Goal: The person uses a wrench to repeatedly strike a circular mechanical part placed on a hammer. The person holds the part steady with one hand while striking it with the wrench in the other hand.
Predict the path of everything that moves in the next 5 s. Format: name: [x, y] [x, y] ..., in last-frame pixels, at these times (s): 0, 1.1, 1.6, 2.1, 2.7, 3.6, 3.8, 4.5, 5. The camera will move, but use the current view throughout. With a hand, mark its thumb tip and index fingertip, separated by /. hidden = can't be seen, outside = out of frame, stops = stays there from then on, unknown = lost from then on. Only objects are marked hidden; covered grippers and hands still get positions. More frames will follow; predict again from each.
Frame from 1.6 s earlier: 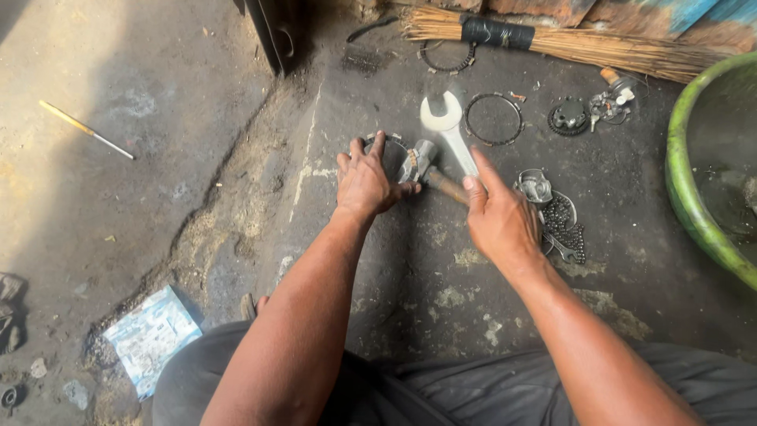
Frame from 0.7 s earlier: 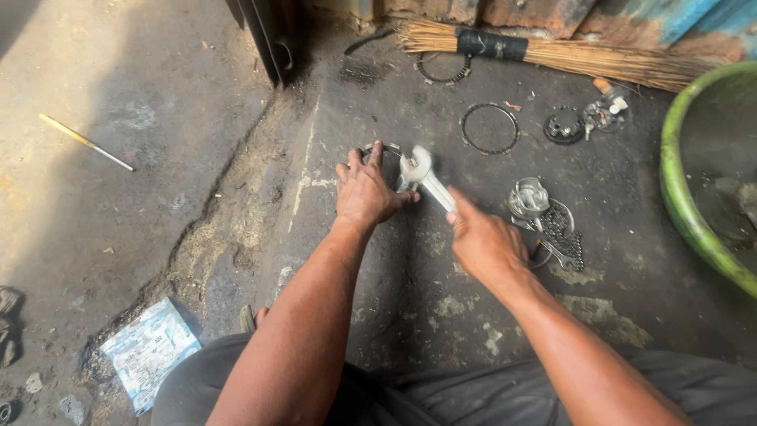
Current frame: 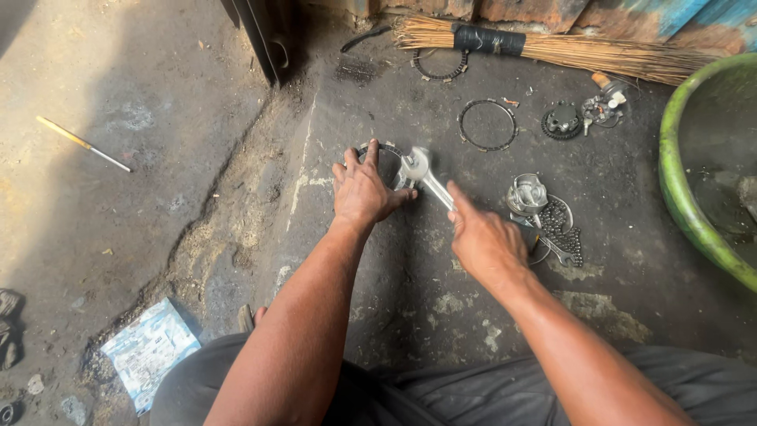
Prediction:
silver open-end wrench: [440, 193] [454, 163] [445, 183] [435, 189] [435, 185] [433, 190] [461, 169] [446, 177] [440, 194]
left hand: [415, 200]/[368, 138] [415, 197]/[367, 141] [415, 200]/[364, 145] [416, 198]/[365, 145] [418, 197]/[362, 142] [419, 200]/[360, 146] [417, 199]/[356, 144] [407, 206]/[384, 147] [403, 202]/[368, 135]
right hand: [458, 219]/[454, 180] [458, 193]/[467, 156] [462, 212]/[462, 177] [455, 219]/[453, 184] [459, 219]/[457, 181] [449, 212]/[449, 184] [457, 176]/[467, 141] [464, 203]/[463, 177] [458, 215]/[457, 202]

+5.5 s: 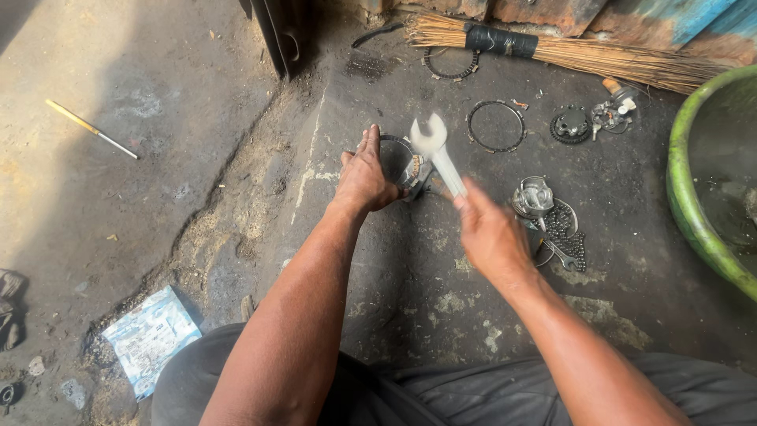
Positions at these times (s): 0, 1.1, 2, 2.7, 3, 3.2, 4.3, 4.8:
silver open-end wrench: [448, 173] [453, 170] [460, 167] [443, 194] [444, 194] [445, 195] [450, 177] [437, 194]
left hand: [407, 200]/[369, 127] [404, 196]/[367, 124] [405, 199]/[367, 125] [405, 199]/[375, 127] [391, 190]/[344, 165] [382, 183]/[360, 167] [385, 173]/[366, 154] [389, 173]/[374, 162]
right hand: [466, 207]/[471, 183] [467, 199]/[469, 170] [469, 196]/[474, 169] [452, 217]/[455, 191] [451, 216]/[455, 191] [451, 214]/[457, 191] [457, 206]/[464, 169] [447, 221]/[454, 187]

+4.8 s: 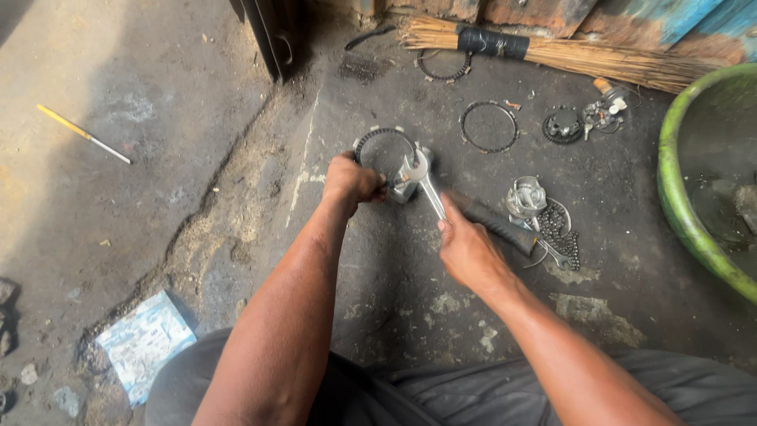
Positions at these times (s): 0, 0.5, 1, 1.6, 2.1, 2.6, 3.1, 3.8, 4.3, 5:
silver open-end wrench: [432, 195] [447, 169] [444, 192] [454, 167] [436, 192] [445, 175] [441, 175] [440, 191] [447, 179] [441, 180]
left hand: [383, 175]/[369, 164] [380, 173]/[361, 158] [370, 169]/[361, 128] [386, 170]/[356, 148] [386, 172]/[351, 147] [388, 170]/[358, 147] [388, 173]/[357, 149] [387, 172]/[358, 150] [388, 170]/[355, 154] [389, 170]/[354, 157]
right hand: [442, 222]/[449, 188] [452, 202]/[461, 170] [449, 209]/[451, 179] [455, 188]/[463, 150] [448, 217]/[447, 183] [456, 210]/[463, 180] [449, 204]/[460, 159] [453, 225]/[456, 187] [451, 208]/[462, 166] [450, 208]/[456, 167]

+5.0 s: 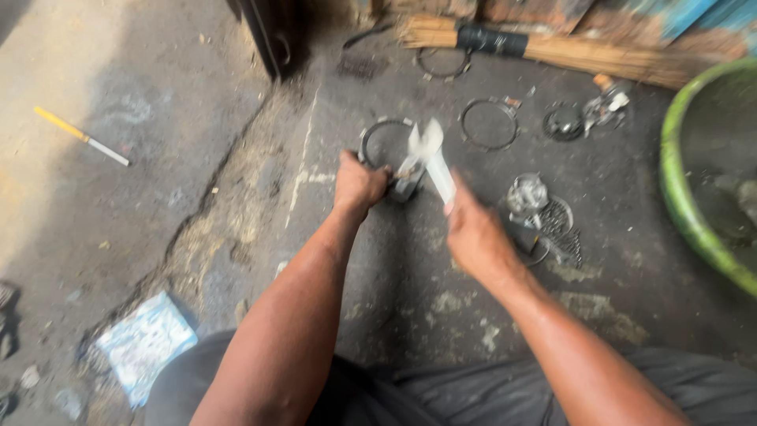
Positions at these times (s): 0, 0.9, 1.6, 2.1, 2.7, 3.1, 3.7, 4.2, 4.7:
silver open-end wrench: [441, 179] [437, 180] [435, 194] [447, 174] [436, 194] [438, 193] [455, 162] [433, 194] [446, 166]
right hand: [450, 206]/[456, 165] [451, 209]/[457, 166] [447, 220]/[448, 187] [458, 203]/[465, 169] [451, 219]/[455, 192] [449, 219]/[454, 179] [458, 195]/[473, 149] [439, 217]/[442, 179] [450, 197]/[463, 160]

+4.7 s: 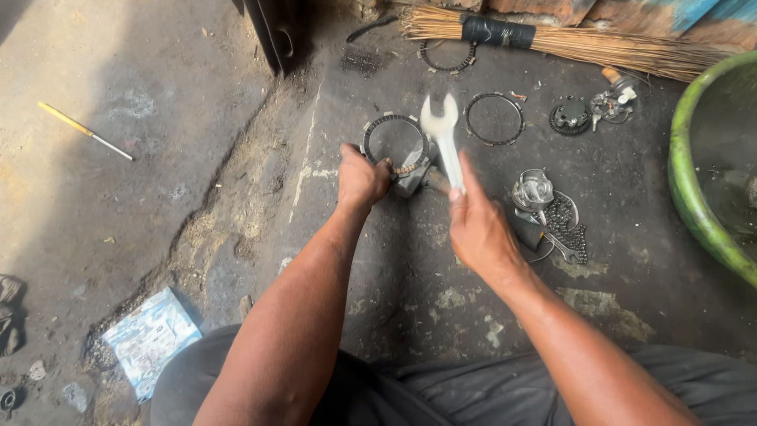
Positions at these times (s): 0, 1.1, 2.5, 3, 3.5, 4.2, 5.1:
silver open-end wrench: [451, 161] [458, 154] [458, 161] [469, 157] [449, 184] [460, 148] [453, 169]
right hand: [454, 193]/[468, 155] [461, 191]/[480, 147] [460, 197]/[480, 150] [465, 183]/[491, 141] [453, 214]/[452, 172] [462, 183]/[479, 144] [454, 191]/[468, 148]

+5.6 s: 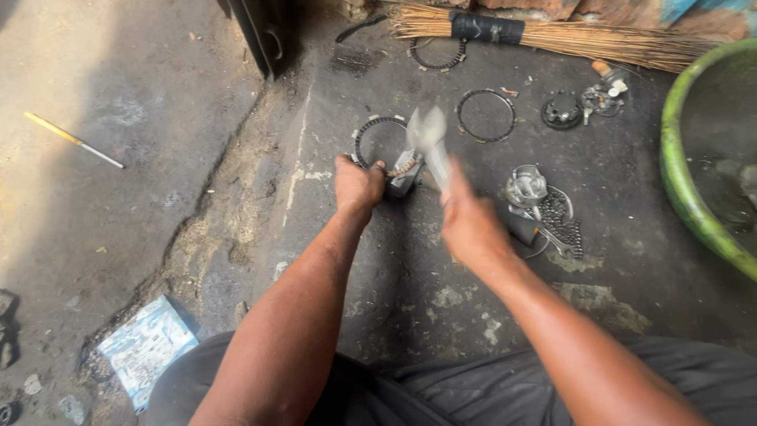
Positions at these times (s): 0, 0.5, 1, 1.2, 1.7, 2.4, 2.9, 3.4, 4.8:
silver open-end wrench: [439, 169] [436, 173] [434, 172] [445, 158] [437, 183] [438, 179] [449, 156] [436, 181] [433, 190]
right hand: [450, 197]/[459, 151] [445, 203]/[456, 162] [448, 204]/[457, 160] [453, 187]/[465, 143] [449, 210]/[453, 171] [451, 208]/[455, 168] [455, 187]/[468, 147] [443, 203]/[451, 165] [439, 211]/[443, 172]

